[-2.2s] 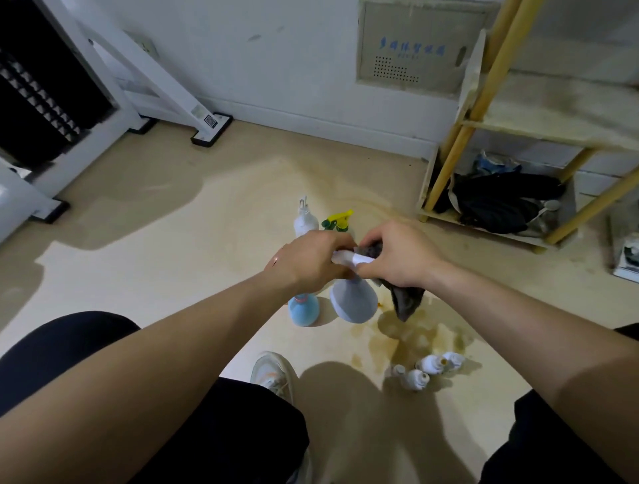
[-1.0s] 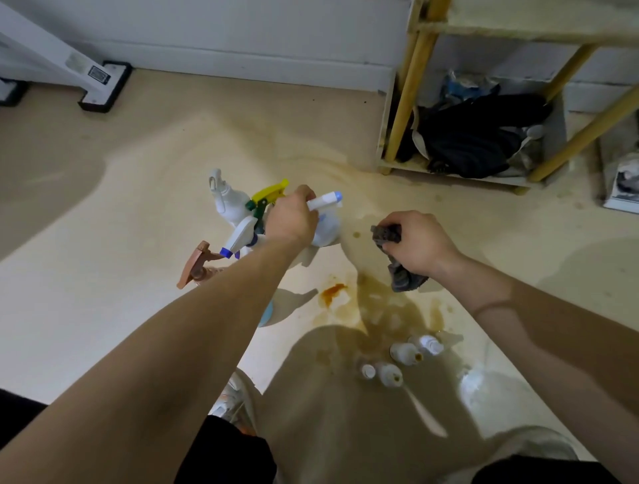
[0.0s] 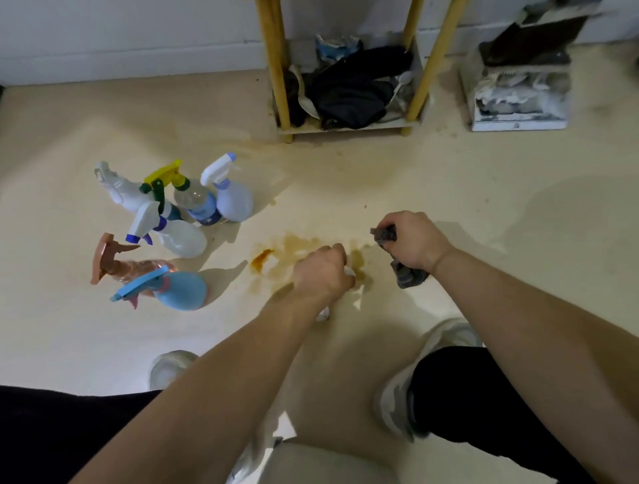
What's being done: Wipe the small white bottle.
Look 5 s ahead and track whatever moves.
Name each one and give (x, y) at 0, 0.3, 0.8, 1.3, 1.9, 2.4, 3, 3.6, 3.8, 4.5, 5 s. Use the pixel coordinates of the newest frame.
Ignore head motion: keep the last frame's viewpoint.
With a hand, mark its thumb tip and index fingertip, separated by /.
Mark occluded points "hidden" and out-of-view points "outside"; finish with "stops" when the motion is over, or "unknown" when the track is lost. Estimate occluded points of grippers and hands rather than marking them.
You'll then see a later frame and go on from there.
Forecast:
dark gray cloth: (403, 264) (414, 271) (407, 232) (310, 97) (263, 102) (287, 86) (319, 116) (312, 104) (272, 82) (296, 87) (308, 111)
small white bottle with blue label: (348, 272) (352, 277) (351, 240) (292, 123) (245, 104) (269, 106) (282, 122) (286, 117) (274, 122) (283, 122) (285, 122)
left hand: (351, 274)/(341, 260) (349, 269)/(344, 261) (343, 233)/(345, 220) (258, 83)/(258, 85) (219, 59)/(227, 86) (219, 50)/(229, 65) (223, 64)/(238, 73) (235, 53)/(255, 57) (241, 42)/(233, 72) (256, 78)/(257, 81) (254, 94)/(262, 86)
right hand: (385, 238)/(378, 237) (397, 245)/(390, 245) (389, 206)/(385, 190) (292, 114)/(271, 17) (247, 134)/(240, 37) (255, 106)/(251, 42) (276, 101)/(257, 70) (267, 84)/(242, 45) (250, 97)/(230, 27) (267, 82)/outside (283, 77)/(281, 28)

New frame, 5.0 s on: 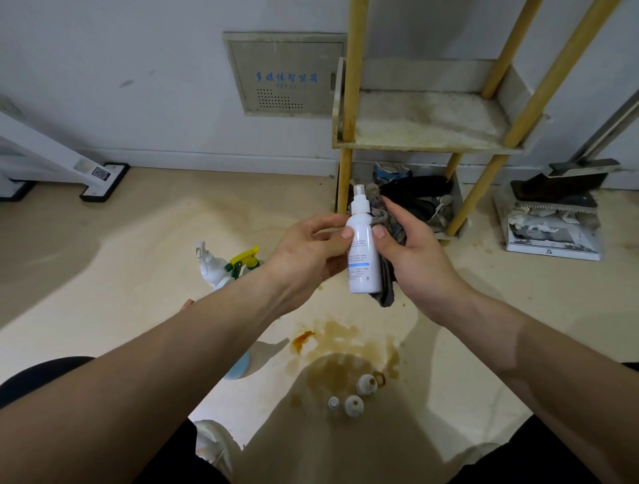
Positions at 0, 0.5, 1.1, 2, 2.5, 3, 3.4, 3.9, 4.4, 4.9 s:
dark gray cloth: (385, 250) (373, 245) (375, 244) (395, 240) (404, 244) (393, 240) (356, 250) (372, 256) (373, 260) (372, 263)
small white bottle with blue label: (362, 248) (349, 246) (355, 258) (346, 265) (348, 239) (358, 247) (334, 226) (351, 236) (351, 242) (349, 246)
left hand: (350, 234)/(353, 226) (357, 225)/(344, 218) (365, 240)/(349, 231) (354, 221)/(363, 246) (358, 236)/(351, 233) (368, 237)/(362, 235) (341, 221)/(341, 213) (355, 234)/(350, 216) (344, 228)/(353, 219) (340, 214)/(352, 217)
right hand: (373, 228)/(374, 195) (369, 231)/(374, 187) (364, 238)/(367, 192) (375, 231)/(376, 198) (380, 225)/(383, 195) (384, 204)/(386, 186) (347, 246)/(355, 198) (360, 231)/(364, 191) (364, 239)/(363, 202) (361, 245)/(357, 205)

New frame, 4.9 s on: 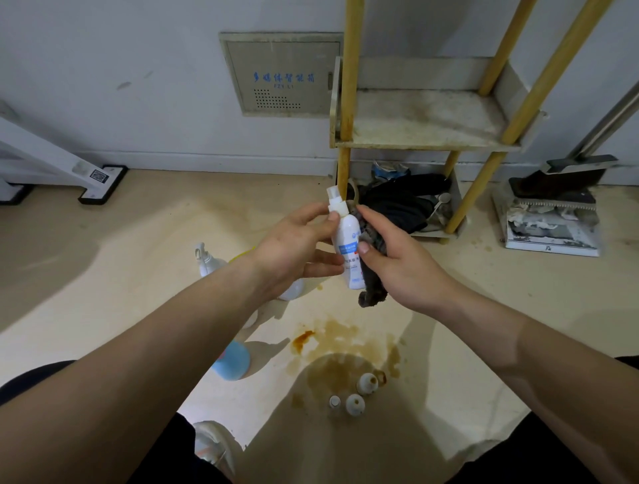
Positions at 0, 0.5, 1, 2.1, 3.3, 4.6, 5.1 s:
dark gray cloth: (371, 261) (366, 263) (386, 248) (387, 245) (356, 240) (322, 279) (312, 306)
small white bottle with blue label: (348, 245) (340, 252) (344, 226) (356, 221) (341, 253) (276, 292) (259, 308)
left hand: (339, 213)/(350, 216) (328, 213)/(325, 222) (316, 213)/(313, 216) (349, 247)/(345, 218) (332, 211)/(321, 236) (280, 269)/(274, 257) (253, 301)/(250, 296)
right hand: (360, 244)/(355, 204) (350, 247)/(356, 203) (372, 227)/(380, 202) (387, 214)/(386, 190) (348, 254)/(337, 210) (314, 280)/(296, 258) (314, 312)/(300, 311)

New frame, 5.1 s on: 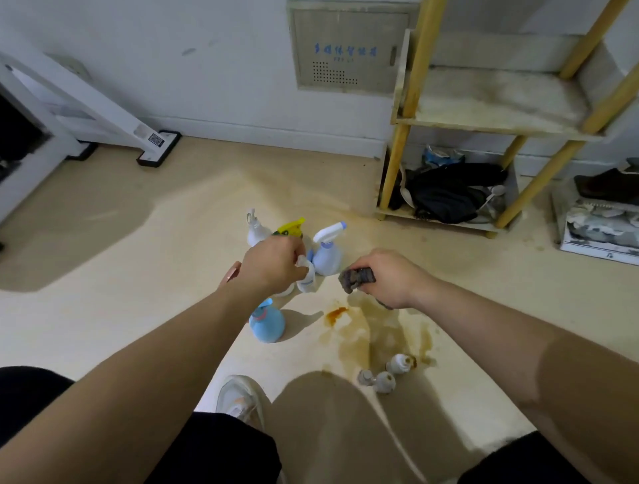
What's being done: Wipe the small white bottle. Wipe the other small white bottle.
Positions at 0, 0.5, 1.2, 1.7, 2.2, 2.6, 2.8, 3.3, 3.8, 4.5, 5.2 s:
dark gray cloth: (359, 278) (357, 281) (375, 278) (443, 318) (467, 336) (463, 300) (457, 280) (473, 237) (437, 215) (441, 191) (458, 211)
small white bottle with blue label: (400, 363) (400, 363) (400, 363) (400, 363) (404, 359) (429, 326) (438, 305) (426, 236) (418, 226) (423, 250) (418, 247)
left hand: (303, 266)/(299, 261) (306, 265)/(304, 261) (308, 265)/(310, 257) (403, 368)/(401, 347) (402, 356)/(406, 349) (437, 324)/(426, 311) (442, 294)/(430, 282) (416, 213)/(407, 208) (403, 191)/(400, 193) (430, 212)/(420, 216) (431, 210)/(424, 210)
right hand: (361, 284)/(346, 282) (358, 286)/(347, 278) (377, 279)/(365, 276) (441, 315)/(432, 309) (466, 334)/(455, 334) (462, 298)/(443, 270) (466, 293)/(435, 261) (471, 212)/(456, 184) (431, 213)/(415, 183) (433, 190)/(426, 146) (451, 180)/(438, 160)

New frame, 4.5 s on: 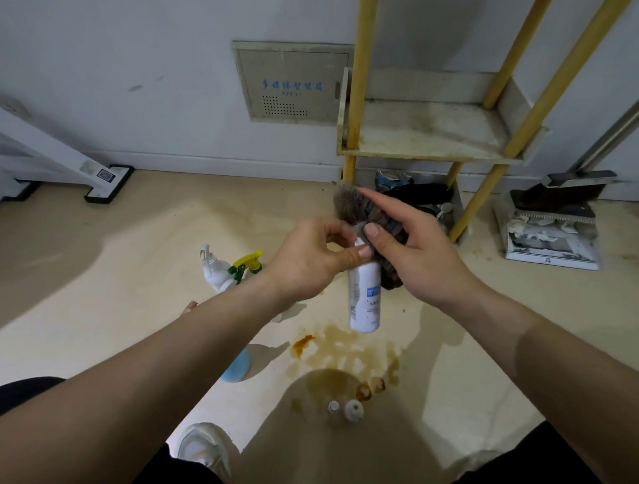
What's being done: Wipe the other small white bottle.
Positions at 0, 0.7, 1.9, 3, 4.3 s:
dark gray cloth: (373, 228) (391, 246) (350, 246) (378, 268) (373, 269)
small white bottle with blue label: (364, 284) (360, 282) (339, 253) (352, 264) (352, 257)
left hand: (367, 247)/(359, 250) (368, 245)/(362, 244) (333, 218)/(327, 225) (336, 233)/(346, 225) (363, 252)/(346, 238)
right hand: (366, 227)/(356, 186) (381, 217)/(368, 198) (329, 285)/(351, 214) (369, 251)/(348, 225) (366, 250)/(359, 215)

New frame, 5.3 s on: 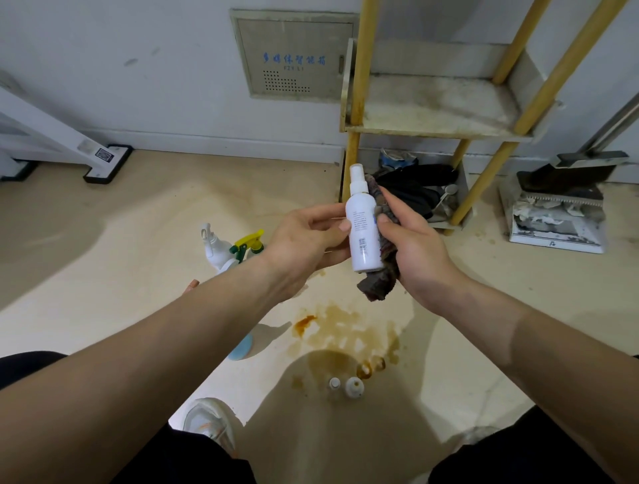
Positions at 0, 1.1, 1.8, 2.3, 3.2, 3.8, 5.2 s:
dark gray cloth: (384, 247) (370, 247) (390, 249) (381, 241) (385, 239) (387, 220) (365, 250)
small white bottle with blue label: (363, 228) (352, 234) (371, 235) (360, 228) (359, 222) (364, 222) (342, 215)
left hand: (347, 226)/(354, 215) (363, 234)/(348, 228) (357, 260)/(380, 221) (372, 253)/(356, 221) (370, 238)/(368, 210) (372, 242)/(369, 212) (342, 205)/(346, 220)
right hand: (378, 219)/(364, 189) (364, 224)/(365, 180) (384, 217)/(371, 194) (386, 203)/(369, 179) (388, 200)/(364, 188) (397, 193)/(378, 171) (367, 222)/(353, 198)

